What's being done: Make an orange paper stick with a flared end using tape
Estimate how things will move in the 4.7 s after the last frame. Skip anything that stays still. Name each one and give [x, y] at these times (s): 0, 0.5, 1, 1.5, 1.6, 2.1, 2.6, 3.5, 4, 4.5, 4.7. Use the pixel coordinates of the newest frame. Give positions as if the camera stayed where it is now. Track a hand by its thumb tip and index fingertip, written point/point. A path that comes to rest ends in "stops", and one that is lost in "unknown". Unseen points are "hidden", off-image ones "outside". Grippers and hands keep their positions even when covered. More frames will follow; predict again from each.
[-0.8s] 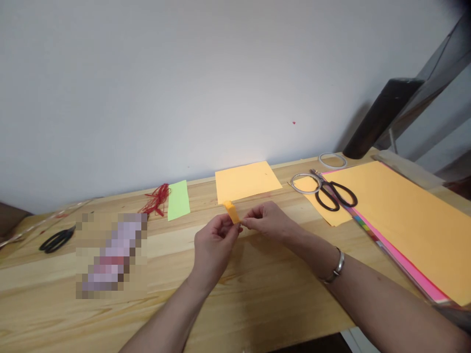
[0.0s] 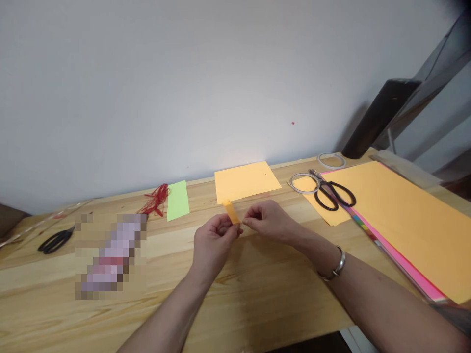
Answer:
small folded orange paper strip: [232, 213] [225, 210] [227, 210] [225, 209] [226, 210] [227, 210] [226, 211] [227, 210] [222, 209] stops
right hand: [246, 221]/[251, 228] [239, 218]/[244, 228] [244, 221]/[245, 228] [245, 214]/[253, 226] [242, 216]/[250, 228] [247, 214]/[250, 221] [243, 220]/[247, 229] [249, 211]/[250, 219] [240, 215]/[238, 220] stops

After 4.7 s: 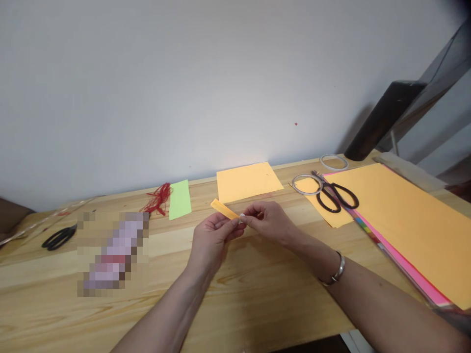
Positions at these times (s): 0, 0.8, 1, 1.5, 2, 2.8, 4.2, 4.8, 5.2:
small folded orange paper strip: [225, 210] [225, 209] [227, 210] [226, 211] [223, 209] [229, 213] [241, 219] [239, 215] [232, 220]
white tape backing strip: [242, 217] [240, 219] [240, 219] [239, 224] hidden hidden [240, 244] stops
left hand: [240, 219]/[236, 218] [240, 218]/[236, 218] [237, 217]/[237, 218] [237, 216]/[236, 215] [238, 217]/[235, 213] [237, 216]/[235, 218] [241, 222]/[247, 214] [237, 218]/[241, 227] [235, 216]/[238, 217]
right hand: [242, 218]/[241, 222] [248, 205]/[244, 214] [301, 182]/[312, 145] [242, 217]/[237, 221] [240, 221]/[240, 225] [248, 217]/[248, 223] [247, 218]/[242, 224] [245, 200]/[247, 199] [288, 185]/[288, 195]

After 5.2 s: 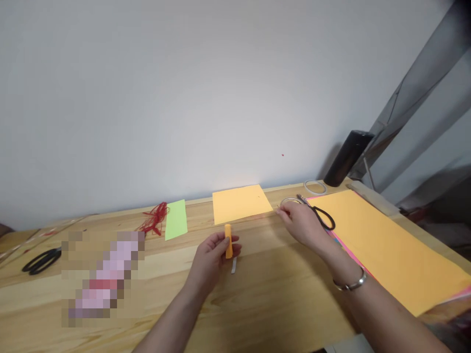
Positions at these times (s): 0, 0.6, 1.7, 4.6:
small folded orange paper strip: [229, 241] [213, 241] hidden [202, 280]
orange paper sheet: [241, 203] [241, 203] [252, 254] [257, 272]
left hand: [232, 237]/[233, 238] [217, 235]/[216, 238] unknown
right hand: [277, 209]/[278, 217] [293, 251]/[295, 260] [269, 254]/[255, 245] [273, 276]/[268, 256]

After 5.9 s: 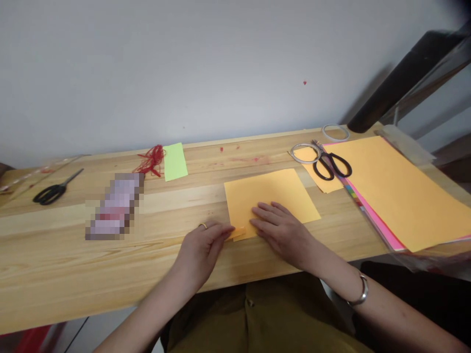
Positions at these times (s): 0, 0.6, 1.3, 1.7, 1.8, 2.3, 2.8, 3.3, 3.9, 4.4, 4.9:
left hand: [226, 232]/[236, 230] [219, 236]/[231, 234] [221, 237]/[233, 237] [219, 240]/[233, 235] [218, 242]/[232, 234] [219, 242]/[230, 234] [230, 240]/[237, 236] [231, 237]/[237, 236] [233, 238]/[239, 239] [237, 244]/[241, 242] [233, 244]/[241, 242]
right hand: [261, 229]/[250, 223] [262, 234]/[244, 232] [261, 234]/[244, 233] [261, 236]/[243, 234] [261, 238]/[241, 236] [260, 239]/[241, 237] [253, 238]/[243, 230] [253, 237]/[251, 240] [252, 241]/[250, 241] [253, 236]/[253, 240] [249, 240]/[247, 240]

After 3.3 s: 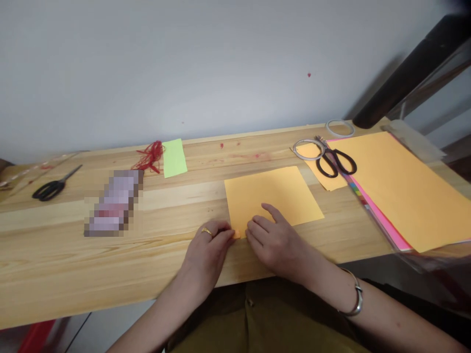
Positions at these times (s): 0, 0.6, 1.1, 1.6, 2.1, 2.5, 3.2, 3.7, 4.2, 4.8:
left hand: [230, 235]/[237, 234] [233, 236]/[239, 237] [237, 242]/[240, 240] [233, 242]/[241, 241] [226, 241]/[236, 233] [228, 244]/[242, 238] [224, 239]/[236, 237] [226, 237]/[234, 235] [228, 236]/[234, 234] [227, 232]/[233, 230]
right hand: [253, 235]/[251, 239] [252, 239]/[250, 239] [253, 234]/[253, 238] [249, 238]/[247, 239] [246, 236]/[245, 239] [247, 235]/[246, 241] [270, 227]/[261, 226] [248, 236]/[246, 236] [261, 229]/[258, 233] [300, 210]/[302, 215]

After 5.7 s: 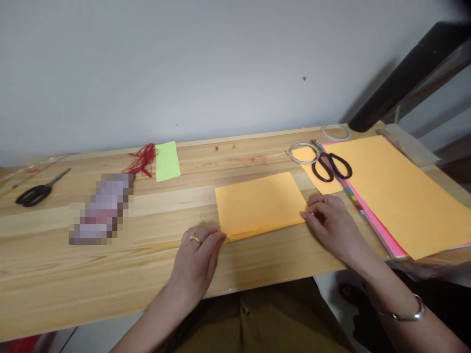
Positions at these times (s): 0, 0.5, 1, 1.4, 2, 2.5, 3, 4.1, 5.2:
right hand: [305, 210]/[308, 218] [306, 211]/[309, 217] [307, 210]/[313, 218] [308, 208]/[306, 204] [250, 224]/[235, 223] [246, 221]/[236, 223] stops

